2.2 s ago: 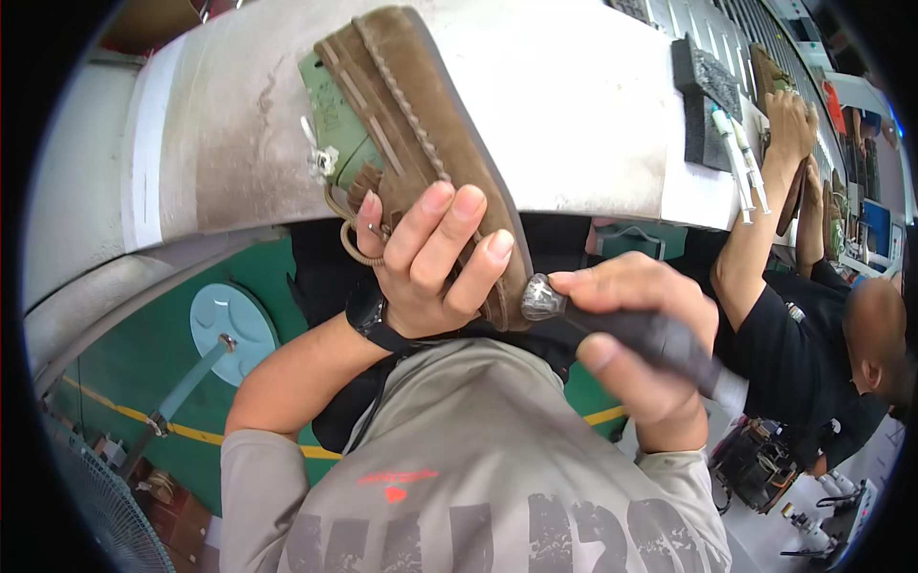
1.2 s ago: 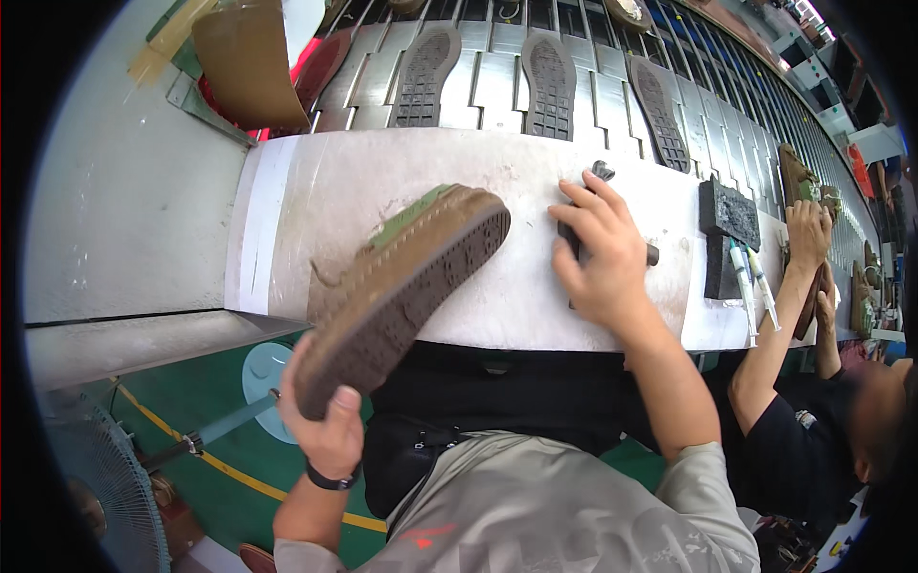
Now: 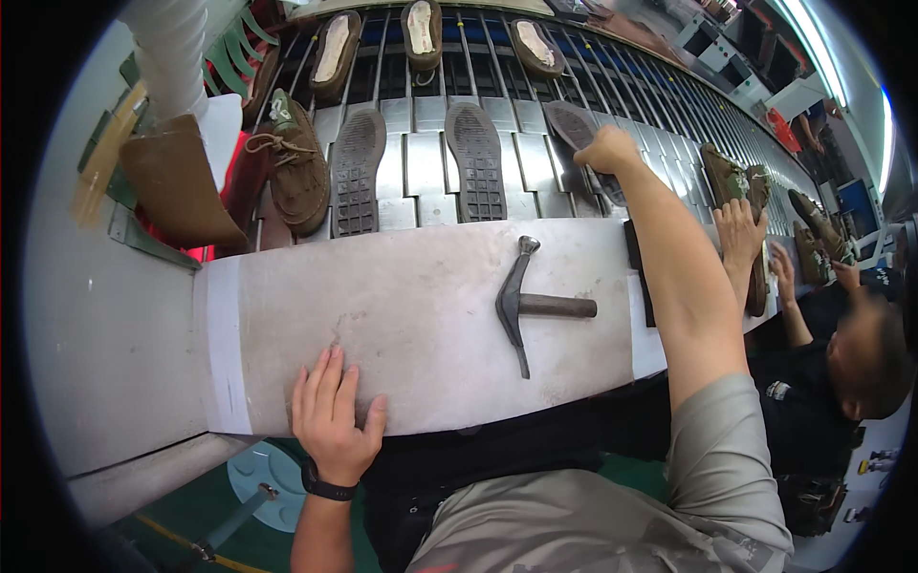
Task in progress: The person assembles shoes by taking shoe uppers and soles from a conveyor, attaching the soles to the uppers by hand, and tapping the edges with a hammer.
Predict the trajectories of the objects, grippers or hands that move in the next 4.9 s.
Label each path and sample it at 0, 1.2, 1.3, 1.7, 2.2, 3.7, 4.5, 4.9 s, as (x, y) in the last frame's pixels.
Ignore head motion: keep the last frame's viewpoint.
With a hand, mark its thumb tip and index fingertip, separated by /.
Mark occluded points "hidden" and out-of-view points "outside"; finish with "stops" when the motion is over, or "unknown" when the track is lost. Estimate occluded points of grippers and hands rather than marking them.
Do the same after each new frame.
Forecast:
brown suede shoe upper: (535, 47) (472, 53) (403, 168) (298, 394) (301, 342) (306, 549) (312, 505) (321, 450)
dark rubber sole: (584, 146) (519, 77) (474, 184) (482, 369) (506, 367) (380, 543) (377, 537) (374, 492)
left hand: (377, 399)/(354, 364) (359, 392)/(324, 343) (356, 391)/(295, 345) (356, 403)/(245, 343) (225, 294)/(222, 227) outside/(383, 408) (354, 528)/(390, 368) (182, 329)/(370, 249)
right hand: (576, 158)/(601, 139) (478, 77)/(504, 90) (432, 165)/(411, 197) (484, 323)/(454, 335) (518, 338)/(494, 328) (432, 490)/(408, 468) (438, 483)/(406, 437) (455, 423)/(408, 373)

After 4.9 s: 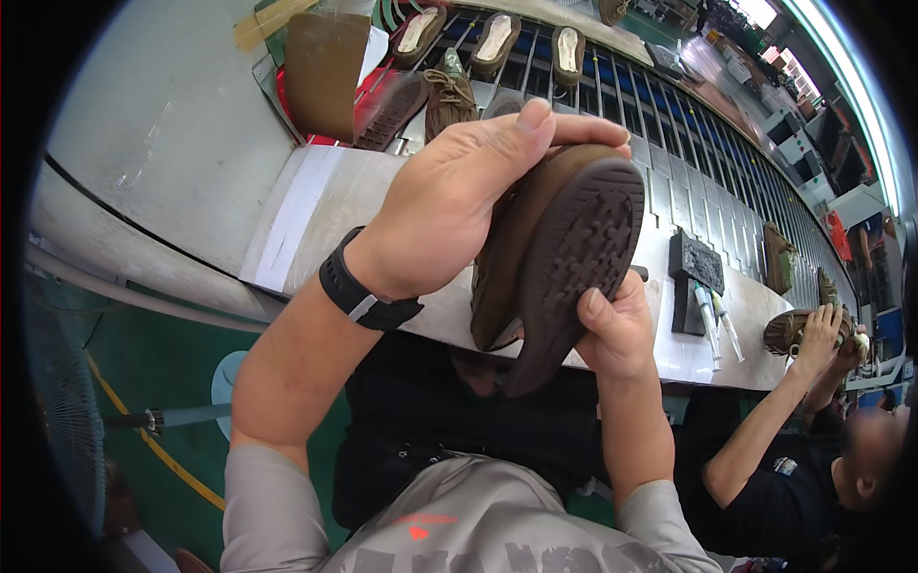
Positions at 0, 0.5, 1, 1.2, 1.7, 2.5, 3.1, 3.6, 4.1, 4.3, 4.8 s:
brown suede shoe upper: (514, 244) (502, 280) (486, 215) (466, 240) (444, 245) (434, 251) (438, 244) (449, 273) (424, 178) (378, 193) (365, 203)
dark rubber sole: (574, 265) (575, 257) (523, 297) (471, 311) (424, 310) (401, 302) (395, 303) (481, 315) (468, 257) (429, 286) (423, 246)
left hand: (529, 82)/(609, 129) (599, 167)/(609, 124) (507, 234)/(518, 163) (424, 298)/(471, 192) (397, 268)/(402, 214) (421, 306)/(369, 218) (355, 291)/(338, 280) (525, 252)/(518, 186) (439, 210)/(439, 77) (412, 207)/(384, 82) (438, 331)/(399, 113)
right hand: (589, 292)/(548, 259) (596, 269)/(557, 241) (533, 344)/(517, 325) (481, 352)/(492, 344) (444, 346)/(459, 340) (415, 347)/(427, 339) (413, 313)/(445, 303) (573, 333)/(586, 318) (483, 263)/(563, 222) (394, 308)/(470, 271) (386, 299)/(416, 222)

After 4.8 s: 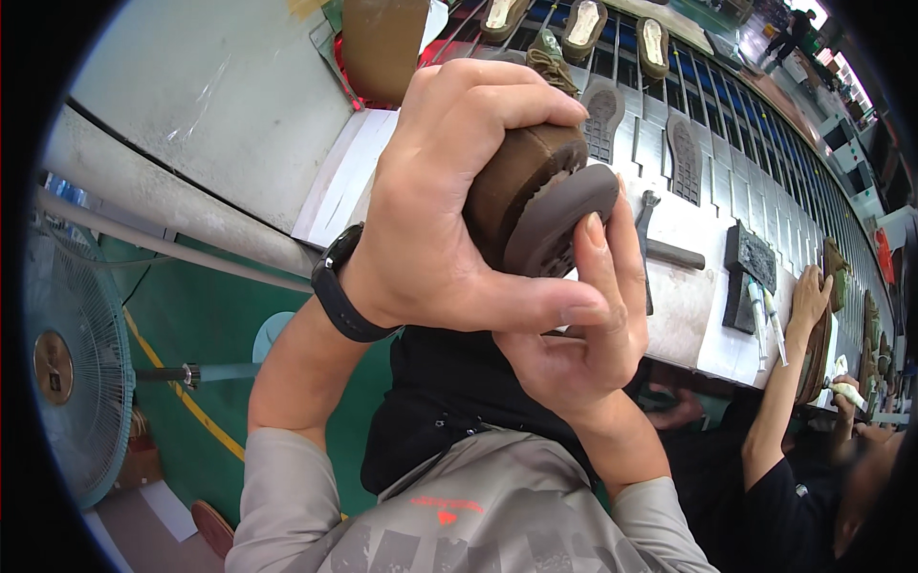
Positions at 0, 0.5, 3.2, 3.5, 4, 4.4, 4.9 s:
brown suede shoe upper: (514, 179) (520, 186) (472, 203) (479, 208) (478, 203) (473, 211) (500, 245)
dark rubber sole: (556, 226) (558, 227) (513, 175) (529, 181) (523, 177) (514, 194) (534, 231)
left hand: (568, 311)/(555, 95) (577, 306)/(556, 105) (507, 45)/(506, 43) (502, 40)/(516, 50) (496, 25)/(507, 48) (496, 60)/(493, 67) (503, 107)/(503, 127)
right hand: (504, 273)/(564, 205) (506, 279)/(565, 210) (524, 194)/(510, 118) (521, 136)/(542, 124) (507, 130)/(538, 111) (501, 150)/(527, 144) (503, 193)/(538, 196)

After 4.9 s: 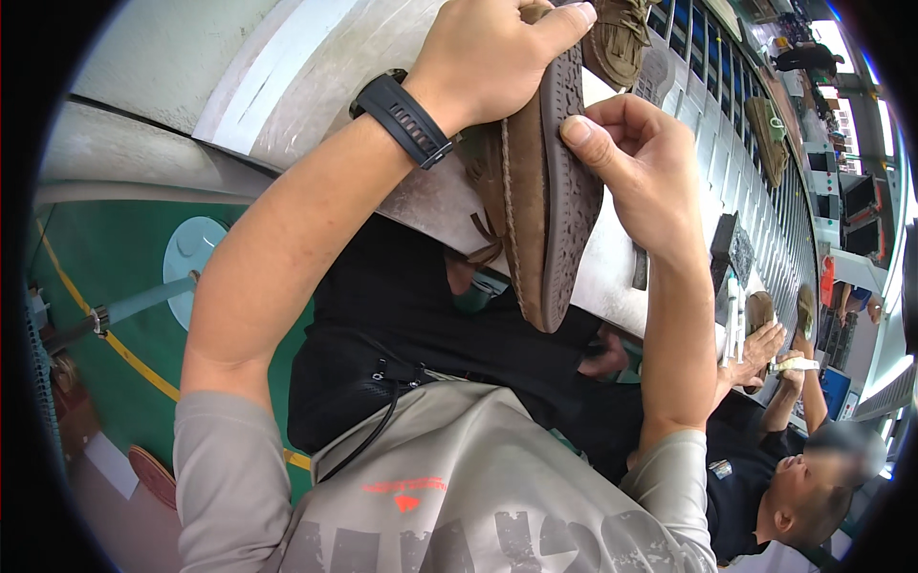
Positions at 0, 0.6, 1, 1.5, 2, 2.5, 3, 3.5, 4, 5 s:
brown suede shoe upper: (516, 179) (523, 183) (527, 183) (517, 187) (516, 184) (513, 180) (513, 177) (520, 180) (518, 183) (770, 36)
dark rubber sole: (571, 175) (574, 178) (578, 188) (570, 182) (567, 178) (566, 172) (561, 163) (564, 166) (566, 179) (661, 121)
left hand: (588, 10)/(560, 31) (579, 7)/(543, 32) (585, 6)/(544, 33) (580, 5)/(552, 35) (578, 2)/(551, 30) (580, 2)/(555, 27) (572, 4)/(549, 27) outside/(544, 25) (614, 6)/(568, 9) unknown
right hand: (554, 118)/(579, 130) (591, 181)/(598, 147) (547, 311)/(622, 191) (540, 278)/(612, 167) (544, 263)/(602, 153) (542, 227)/(573, 143) (562, 165)/(578, 146) (545, 158)/(587, 146) (528, 115)/(579, 91) (618, 118)/(678, 100)

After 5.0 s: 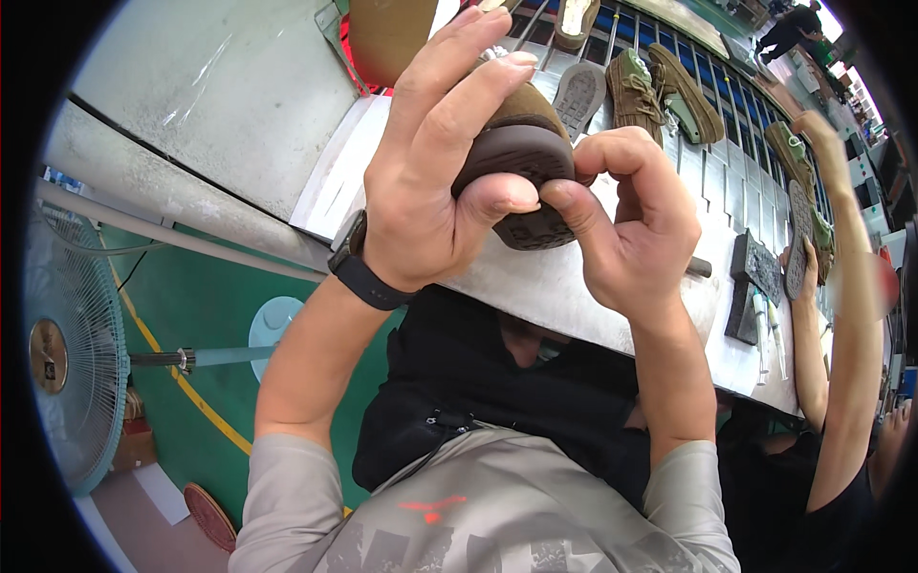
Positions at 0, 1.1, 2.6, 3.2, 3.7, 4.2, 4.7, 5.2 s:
brown suede shoe upper: (519, 115) (481, 202) (516, 221) (526, 215) (523, 224) (517, 224) (523, 223) (525, 222)
dark rubber sole: (528, 179) (481, 259) (540, 240) (547, 233) (545, 242) (538, 247) (539, 246) (543, 239)
left hand: (525, 207)/(512, 51) (459, 248)/(447, 199) (514, 269)/(509, 157) (521, 278)/(516, 161) (521, 276)/(520, 161) stops
right hand: (535, 184)/(570, 157) (464, 270)/(500, 235) (612, 131)/(605, 130) (588, 95)/(553, 131) (563, 121)/(568, 119) (563, 126)/(568, 116) (583, 130)/(574, 115) (596, 130)/(575, 115)

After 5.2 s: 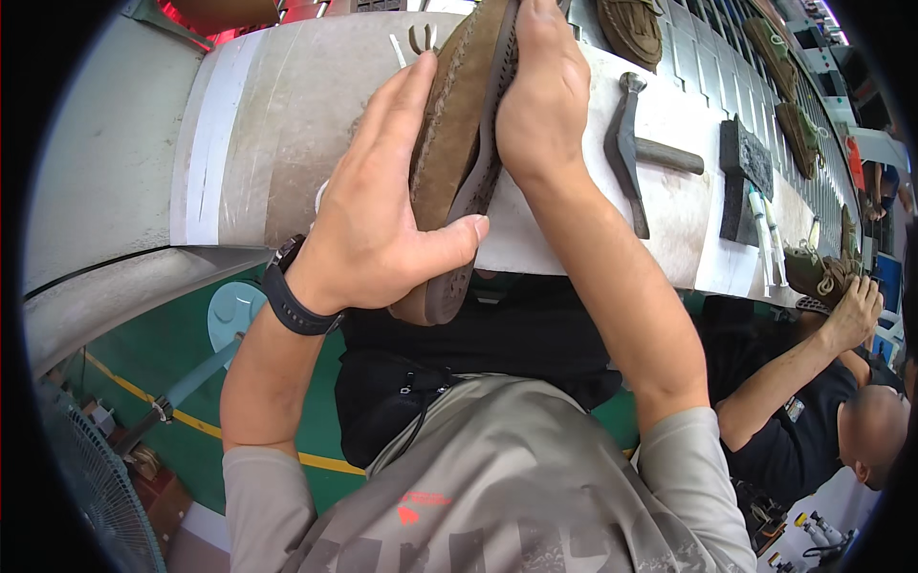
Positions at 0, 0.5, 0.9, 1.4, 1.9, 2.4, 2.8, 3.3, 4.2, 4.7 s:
cobbler's hammer: (634, 149) (634, 149) (634, 149) (634, 149) (634, 149) (634, 149) (634, 149) (631, 176) (725, 108) (849, 211)
brown suede shoe upper: (453, 143) (455, 150) (449, 164) (447, 156) (449, 168) (451, 175) (462, 141) (549, 193) (554, 188) (710, 58)
dark rubber sole: (485, 160) (483, 174) (465, 279) (472, 189) (481, 191) (490, 209) (505, 188) (587, 192) (581, 204) (759, 86)
left hand: (460, 213)/(426, 54) (464, 215)/(430, 54) (499, 226)/(440, 50) (476, 207)/(419, 51) (443, 134)/(413, 66) (449, 152)/(389, 82) (469, 141)/(397, 67) (563, 218)/(532, 87) (554, 227)/(551, 84) (704, 220)/outside
right hand: outside outside (464, 29)/outside (454, 96)/(441, 36) (481, 54)/(477, 5) (457, 84)/(484, 23) (459, 18)/(468, 1) (653, 190)/(623, 138) (685, 64)/(664, 54) (830, 202)/(809, 107)

